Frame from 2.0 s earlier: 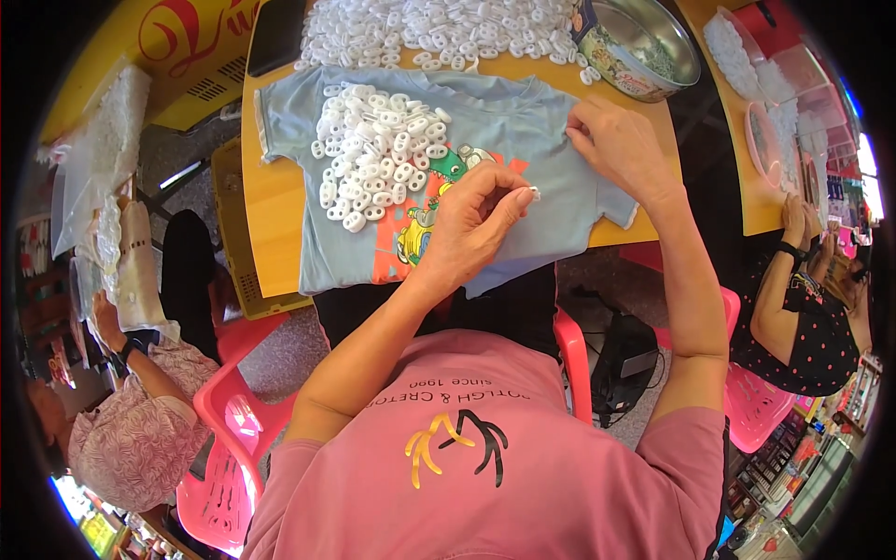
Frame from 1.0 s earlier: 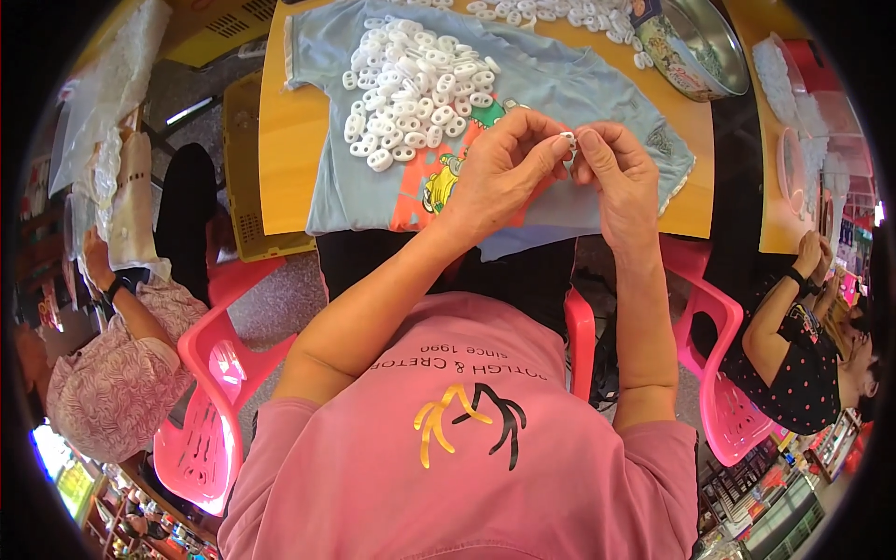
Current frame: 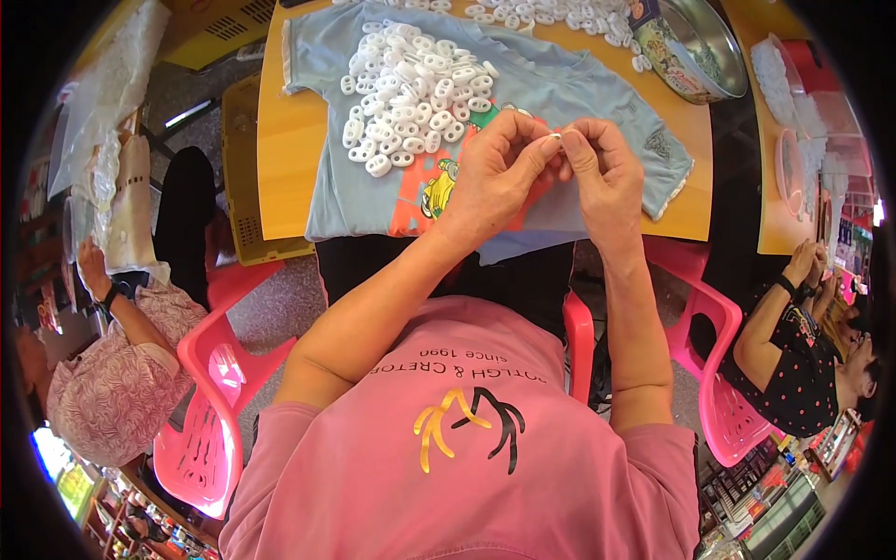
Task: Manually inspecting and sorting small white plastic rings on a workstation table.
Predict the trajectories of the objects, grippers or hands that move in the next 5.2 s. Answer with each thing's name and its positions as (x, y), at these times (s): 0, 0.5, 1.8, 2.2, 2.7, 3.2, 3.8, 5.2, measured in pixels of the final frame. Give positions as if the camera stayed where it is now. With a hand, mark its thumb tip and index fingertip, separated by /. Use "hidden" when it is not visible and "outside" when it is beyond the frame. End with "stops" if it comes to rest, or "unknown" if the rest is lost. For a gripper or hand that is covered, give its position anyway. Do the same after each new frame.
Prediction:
small white plastic ring: hidden hidden hidden hidden hidden hidden (614, 54) (578, 129)
right hand: (568, 133)/(564, 134) (578, 129)/(568, 127) (593, 130)/(585, 127) (576, 148)/(580, 142) (573, 145)/(572, 143) (629, 63)/(636, 58) (614, 59)/(624, 55) (589, 137)/(580, 117)

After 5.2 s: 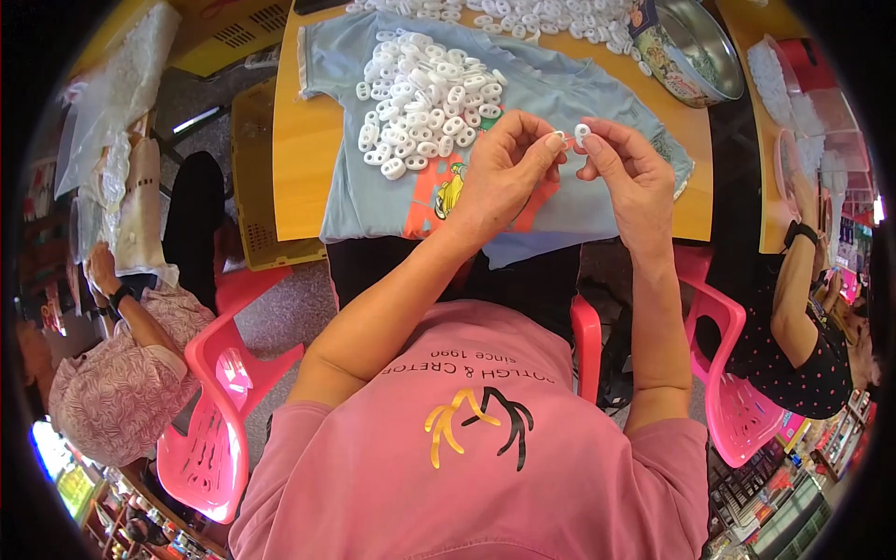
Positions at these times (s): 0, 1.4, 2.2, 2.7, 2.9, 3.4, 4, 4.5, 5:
small white plastic ring: (560, 136) (583, 141) (569, 159) (249, 143) (203, 152) hidden hidden hidden hidden
small white plastic ring: (581, 133) (588, 139) (571, 158) (249, 142) (203, 152) hidden hidden hidden hidden
small white plastic ring: hidden hidden hidden hidden hidden hidden hidden (584, 45) (569, 113)
left hand: (556, 138)/(555, 140) (577, 142)/(593, 135) (561, 160)/(604, 171) (283, 103)/(295, 81) (210, 143)/(198, 134) (476, 115)/(494, 115) (579, 163)/(586, 161) (569, 147)/(577, 147) (558, 115)/(561, 118)
right hand: (592, 141)/(583, 122) (603, 149)/(605, 104) (580, 172)/(613, 96) (610, 148)/(606, 96) (622, 128)/(610, 104) (638, 87)/(639, 79) (594, 42)/(599, 33) (594, 51)/(600, 47) (583, 121)/(580, 121)

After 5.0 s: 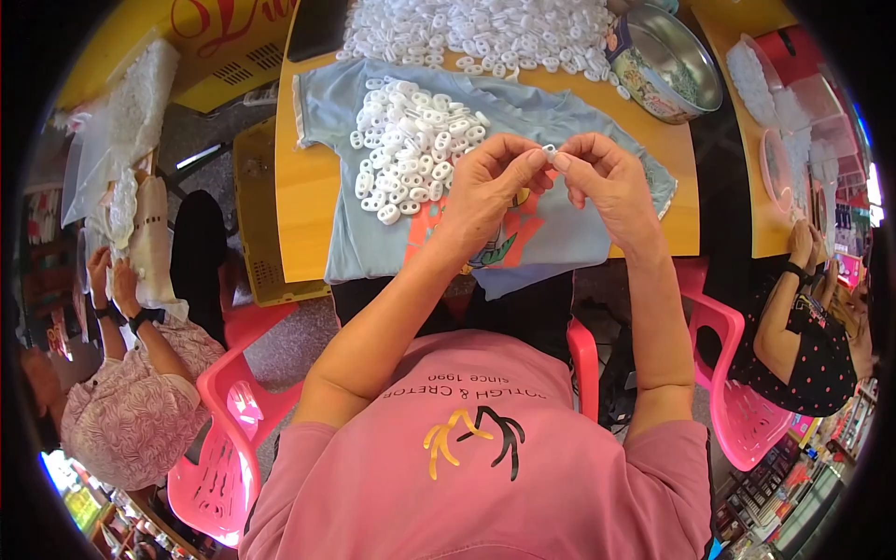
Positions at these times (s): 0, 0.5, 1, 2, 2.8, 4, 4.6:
small white plastic ring: (549, 150) (544, 163) (547, 171) (550, 172) (543, 162) (541, 157) (536, 150)
left hand: (538, 154)/(542, 155) (539, 167)/(538, 167) (541, 171)/(541, 172) (544, 170)/(543, 175) (536, 161)/(538, 167) (537, 159)/(537, 163) (531, 151)/(533, 158)
right hand: (562, 157)/(560, 156) (555, 172)/(552, 169) (615, 163)/(618, 159) (621, 154)/(624, 148) (604, 136)/(602, 134) (550, 158)/(550, 157) (563, 155)/(560, 136)

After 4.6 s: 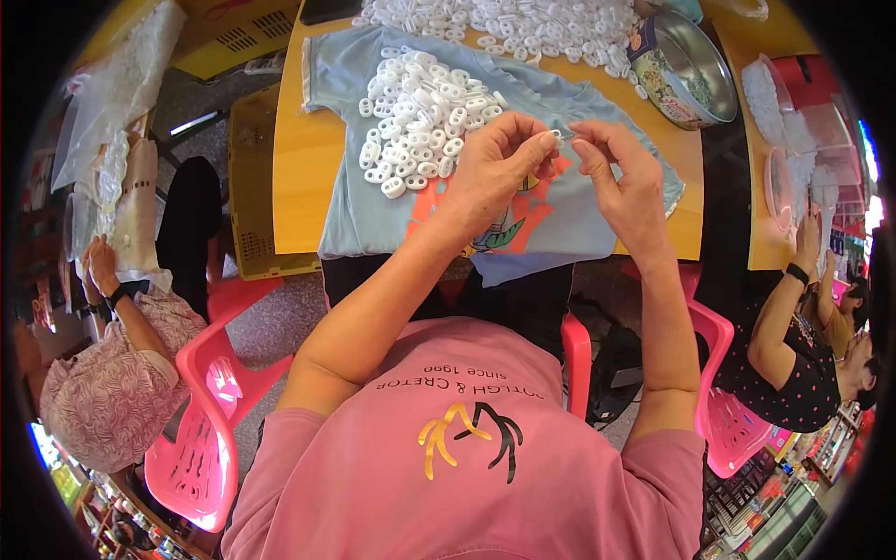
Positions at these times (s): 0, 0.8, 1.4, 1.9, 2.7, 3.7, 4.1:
small white plastic ring: hidden hidden hidden (576, 55) (568, 122) (573, 133) (571, 134)
right hand: (583, 144)/(581, 125) (568, 146)/(571, 147) (591, 81)/(589, 77) (583, 61)/(588, 50) (572, 134)/(575, 114) (588, 138)/(571, 119) (585, 138)/(569, 118)

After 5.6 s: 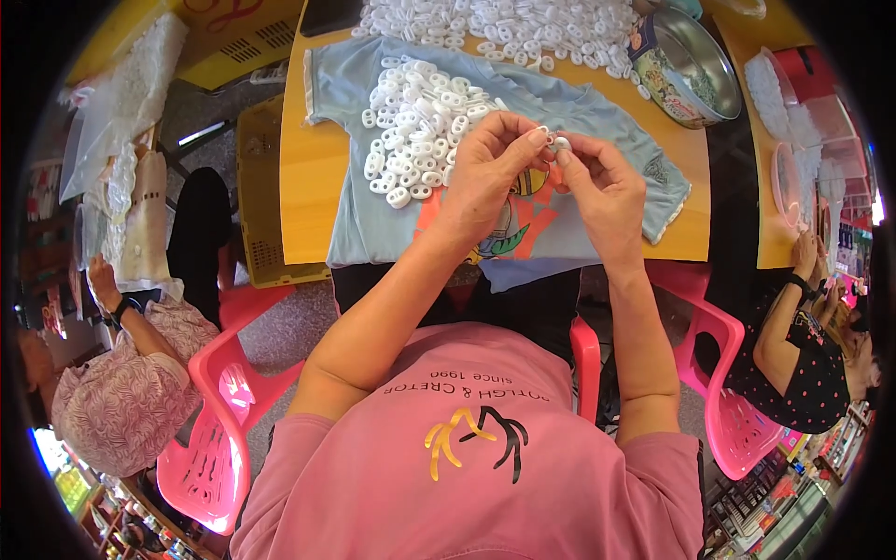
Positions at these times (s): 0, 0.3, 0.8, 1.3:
right hand: (568, 151)/(569, 128) (585, 142)/(576, 121) (578, 144)/(573, 122) (575, 144)/(571, 124)

